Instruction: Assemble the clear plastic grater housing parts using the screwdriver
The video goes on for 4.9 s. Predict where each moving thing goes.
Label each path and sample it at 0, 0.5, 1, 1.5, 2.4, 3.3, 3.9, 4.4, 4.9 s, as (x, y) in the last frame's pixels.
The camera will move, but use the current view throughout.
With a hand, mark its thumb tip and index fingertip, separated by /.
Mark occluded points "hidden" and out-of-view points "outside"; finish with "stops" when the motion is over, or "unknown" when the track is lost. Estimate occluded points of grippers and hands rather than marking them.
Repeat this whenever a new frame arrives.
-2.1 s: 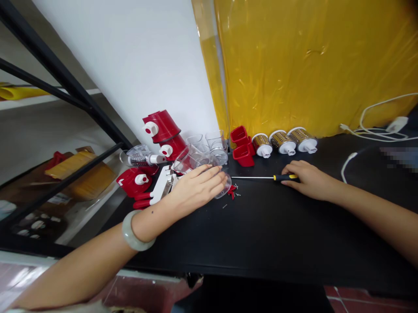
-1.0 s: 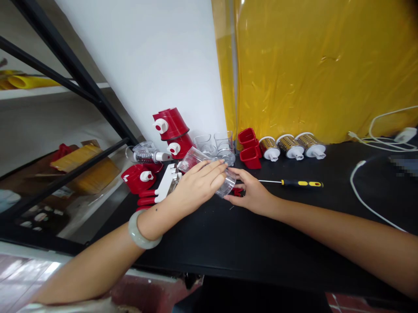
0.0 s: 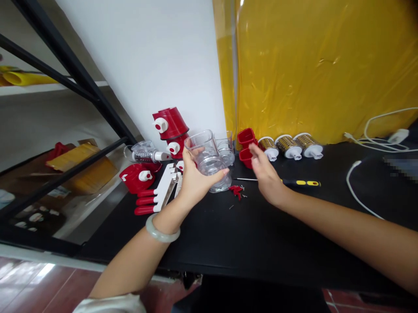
clear plastic grater housing: (210, 162) (213, 164) (205, 162) (204, 155) (206, 159) (218, 161) (220, 163) (220, 162) (210, 161)
left hand: (230, 171)/(196, 139) (231, 172)/(199, 141) (211, 156)/(205, 152) (217, 168)/(201, 153) (218, 168)/(206, 165) (224, 172)/(214, 165) (222, 170)/(218, 165) (218, 165)/(223, 166) (223, 177)/(203, 157)
right hand: (239, 170)/(237, 153) (249, 162)/(239, 147) (229, 196)/(228, 160) (225, 176)/(232, 154) (228, 185)/(238, 156) (226, 191)/(249, 165) (231, 191)/(243, 169) (236, 182)/(239, 165) (247, 157)/(239, 148)

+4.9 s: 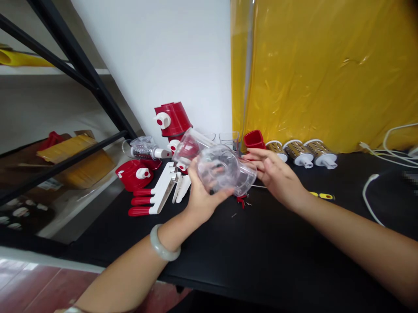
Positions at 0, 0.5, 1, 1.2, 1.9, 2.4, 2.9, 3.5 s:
clear plastic grater housing: (216, 165) (221, 163) (223, 164) (224, 164) (224, 168) (223, 168) (225, 170) (214, 164)
left hand: (230, 186)/(207, 160) (232, 187)/(209, 157) (234, 187)/(213, 162) (234, 187)/(214, 160) (235, 192)/(215, 159) (236, 193)/(215, 162) (235, 203)/(217, 161) (227, 191)/(206, 155)
right hand: (260, 165)/(249, 153) (252, 168)/(241, 165) (252, 170)/(240, 168) (252, 167)/(236, 168) (261, 167)/(237, 169) (257, 166)/(235, 170) (259, 164)/(232, 173) (253, 163)/(241, 169)

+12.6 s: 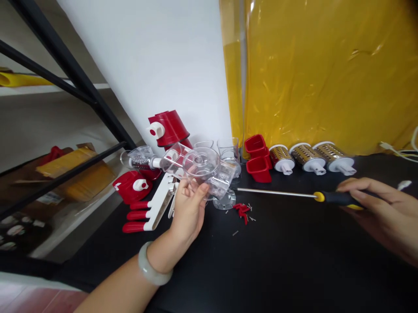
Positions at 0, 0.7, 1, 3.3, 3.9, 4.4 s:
clear plastic grater housing: (199, 168) (200, 174) (197, 174) (200, 174) (198, 137) (226, 80)
black and yellow screwdriver: (312, 197) (303, 197) (301, 195) (297, 199) (277, 199) (256, 177)
left hand: (206, 183)/(197, 176) (213, 187)/(195, 180) (211, 187)/(194, 182) (213, 187)/(195, 183) (213, 163)/(181, 142) (242, 109)/(208, 74)
right hand: (344, 191)/(341, 193) (336, 195)/(330, 195) (335, 203)/(329, 188) (354, 186)/(319, 195) (296, 223)/(288, 213) (247, 205)/(252, 196)

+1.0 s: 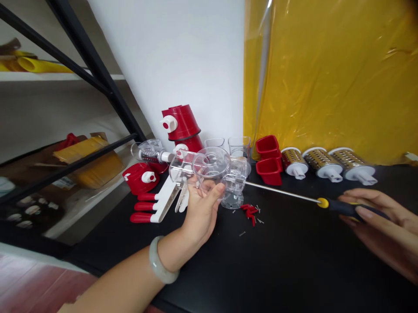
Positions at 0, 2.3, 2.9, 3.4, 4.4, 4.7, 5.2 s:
clear plastic grater housing: (209, 170) (212, 170) (215, 132) (252, 73) (255, 76) (258, 71) (260, 69)
black and yellow screwdriver: (315, 201) (309, 204) (289, 202) (266, 178) (269, 182) (270, 184) (271, 185)
left hand: (223, 184)/(204, 178) (225, 184)/(205, 178) (230, 159)/(197, 135) (268, 104)/(231, 66) (272, 102)/(230, 57) (275, 103)/(232, 53) (277, 103)/(234, 51)
right hand: (355, 212)/(347, 196) (377, 196)/(334, 202) (310, 229)/(300, 218) (255, 206)/(261, 197) (269, 198)/(266, 192) (269, 200)/(255, 178) (272, 204)/(256, 178)

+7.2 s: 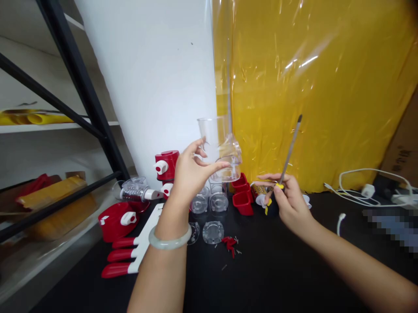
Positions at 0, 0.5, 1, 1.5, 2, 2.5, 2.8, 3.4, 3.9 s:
clear plastic grater housing: (220, 150) (236, 156) (202, 140) (216, 146) (218, 148) (217, 148) (217, 147) (223, 149) (225, 149)
black and yellow screwdriver: (283, 173) (289, 176) (253, 198) (249, 207) (247, 208) (247, 209) (248, 207) (246, 210) (247, 213)
left hand: (228, 161)/(206, 137) (248, 171)/(226, 146) (212, 152)/(189, 136) (224, 158)/(203, 139) (225, 160)/(204, 141) (226, 160)/(205, 141) (226, 159)/(204, 142) (231, 162)/(210, 141) (234, 162)/(210, 140)
right hand: (276, 185)/(272, 180) (269, 190)/(272, 176) (251, 206)/(249, 204) (246, 215)/(243, 215) (245, 217)/(242, 215) (244, 218)/(240, 216) (243, 217)/(240, 211) (252, 233)/(240, 206) (254, 241)/(239, 211)

